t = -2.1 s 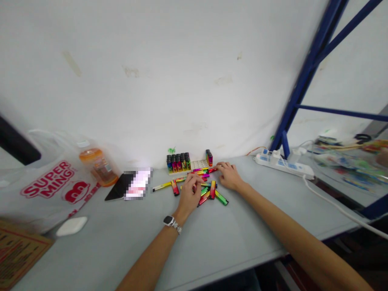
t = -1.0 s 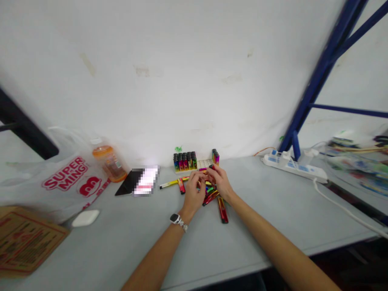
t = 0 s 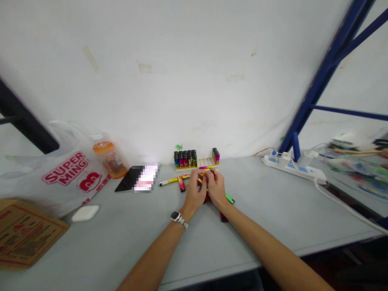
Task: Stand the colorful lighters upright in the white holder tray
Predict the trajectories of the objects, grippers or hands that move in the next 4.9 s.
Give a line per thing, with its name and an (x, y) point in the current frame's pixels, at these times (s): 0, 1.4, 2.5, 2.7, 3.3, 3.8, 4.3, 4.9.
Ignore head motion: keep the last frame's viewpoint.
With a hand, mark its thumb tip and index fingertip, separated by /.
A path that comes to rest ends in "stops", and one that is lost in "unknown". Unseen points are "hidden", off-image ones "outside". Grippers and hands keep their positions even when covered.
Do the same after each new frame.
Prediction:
red and gold lighter: (202, 176) (204, 177) (210, 154) stops
left hand: (206, 176)/(207, 175) (208, 177)/(209, 174) (211, 154)/(213, 151) (212, 153)/(214, 151) (211, 151)/(214, 150) (209, 150)/(213, 149) (202, 169)/(205, 168) (204, 179)/(209, 171)
right hand: (208, 170)/(204, 175) (210, 172)/(206, 177) (229, 159)/(221, 170) (228, 159)/(220, 170) (228, 158)/(221, 171) (220, 170)/(218, 173) (214, 184)/(214, 181) (211, 179)/(213, 178)

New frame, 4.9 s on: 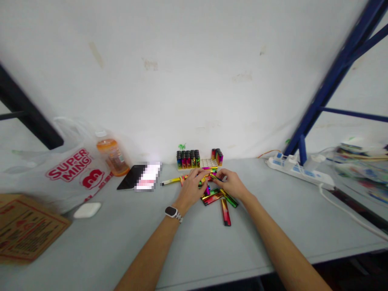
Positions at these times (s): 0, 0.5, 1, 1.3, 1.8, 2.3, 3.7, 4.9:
blue and gold lighter: (215, 178) (218, 175) (219, 177) (218, 183) (217, 185) (219, 183) (209, 176) (215, 152)
left hand: (207, 181)/(212, 173) (204, 180)/(209, 178) (204, 179)/(207, 178) (203, 179)/(208, 178) (204, 179)/(208, 179) (204, 179)/(208, 179) (210, 176)/(211, 172) (218, 153)/(219, 151)
right hand: (214, 181)/(216, 180) (212, 175)/(213, 175) (214, 174)/(212, 181) (218, 171)/(217, 191) (216, 175)/(214, 192) (219, 172)/(217, 189) (212, 174)/(207, 177) (226, 170)/(224, 170)

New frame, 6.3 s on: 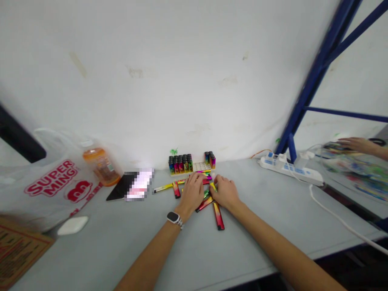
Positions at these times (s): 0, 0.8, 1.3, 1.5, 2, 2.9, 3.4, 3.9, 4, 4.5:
green and gold lighter: (213, 187) (199, 177) (209, 179) (209, 183) (212, 184) (212, 183) (212, 183) (202, 179) (199, 179) (202, 162)
left hand: (202, 182)/(209, 179) (200, 185)/(201, 183) (201, 186)/(202, 190) (199, 184)/(200, 189) (201, 184)/(203, 189) (201, 184)/(203, 189) (201, 184)/(203, 188) (203, 181)/(201, 177) (202, 179)/(200, 176) (205, 162)/(206, 159)
right hand: (212, 186)/(215, 184) (199, 179)/(202, 180) (203, 178)/(202, 181) (210, 174)/(208, 190) (214, 173)/(210, 189) (214, 174)/(211, 188) (214, 174)/(211, 187) (204, 176)/(202, 184) (202, 177)/(200, 181) (210, 181)/(209, 181)

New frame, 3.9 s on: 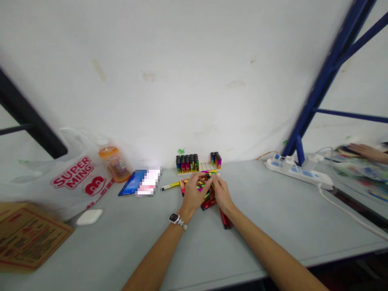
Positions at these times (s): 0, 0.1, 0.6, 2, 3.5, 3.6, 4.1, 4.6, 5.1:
green and gold lighter: (209, 178) (207, 178) (208, 162) hidden (213, 160) stops
red and gold lighter: (226, 218) (226, 218) (226, 218) (226, 218) (214, 181) (212, 182) (207, 182) stops
left hand: (209, 180)/(208, 176) (208, 178)/(207, 175) (211, 162)/(212, 159) (212, 164)/(217, 159) (209, 188)/(214, 181) (209, 186)/(211, 180) (208, 184)/(210, 183) (212, 188)/(212, 183) (212, 189)/(213, 182)
right hand: (211, 175)/(209, 183) (209, 176)/(207, 180) (217, 180)/(215, 180) (216, 182)/(218, 181) (211, 172)/(213, 182) (209, 172)/(212, 184) (206, 178)/(201, 183) (209, 179)/(205, 183) (210, 180)/(206, 184)

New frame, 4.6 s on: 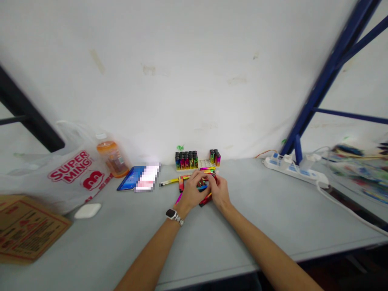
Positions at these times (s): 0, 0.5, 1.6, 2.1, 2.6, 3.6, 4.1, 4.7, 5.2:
red and gold lighter: (207, 178) (206, 178) (206, 177) (206, 177) (210, 162) (213, 156) stops
left hand: (210, 184)/(211, 180) (210, 185)/(211, 178) (210, 185)/(213, 177) (209, 183)/(211, 177) (211, 165)/(210, 161) (214, 159)/(215, 157) (212, 158)/(216, 158) (203, 171)/(208, 171) (201, 180)/(206, 180)
right hand: (208, 175)/(204, 179) (209, 176)/(205, 181) (210, 177)/(206, 181) (206, 176)/(203, 178) (218, 169)/(216, 169) (220, 170)/(218, 178) (219, 171)/(217, 179) (207, 194)/(206, 188) (211, 181)/(218, 179)

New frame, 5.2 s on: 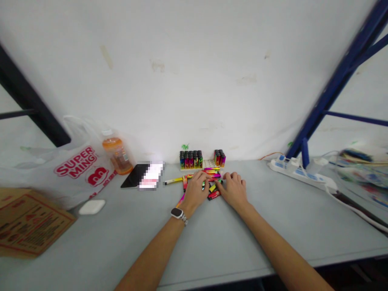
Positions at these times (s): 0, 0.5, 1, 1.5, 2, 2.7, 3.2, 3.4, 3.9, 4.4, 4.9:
red and gold lighter: (214, 195) (215, 195) (218, 175) (219, 180) (219, 182) (220, 182) (220, 182) (220, 182) (213, 177) (218, 161) (221, 156)
left hand: (207, 180)/(212, 181) (204, 179)/(210, 180) (201, 176)/(206, 176) (203, 177)/(208, 178) (206, 178)/(211, 180) (205, 179)/(211, 180) (205, 179)/(211, 181) (206, 179)/(211, 181) (212, 179)/(213, 176) (219, 162)/(220, 159) (220, 159)/(222, 156)
right hand: (216, 181)/(223, 180) (219, 199)/(217, 193) (210, 178)/(211, 177) (221, 169)/(217, 186) (220, 173)/(217, 187) (220, 171)/(216, 187) (220, 173)/(216, 186) (219, 173)/(214, 184) (216, 174)/(211, 180) (223, 177)/(223, 171) (224, 178)/(223, 176)

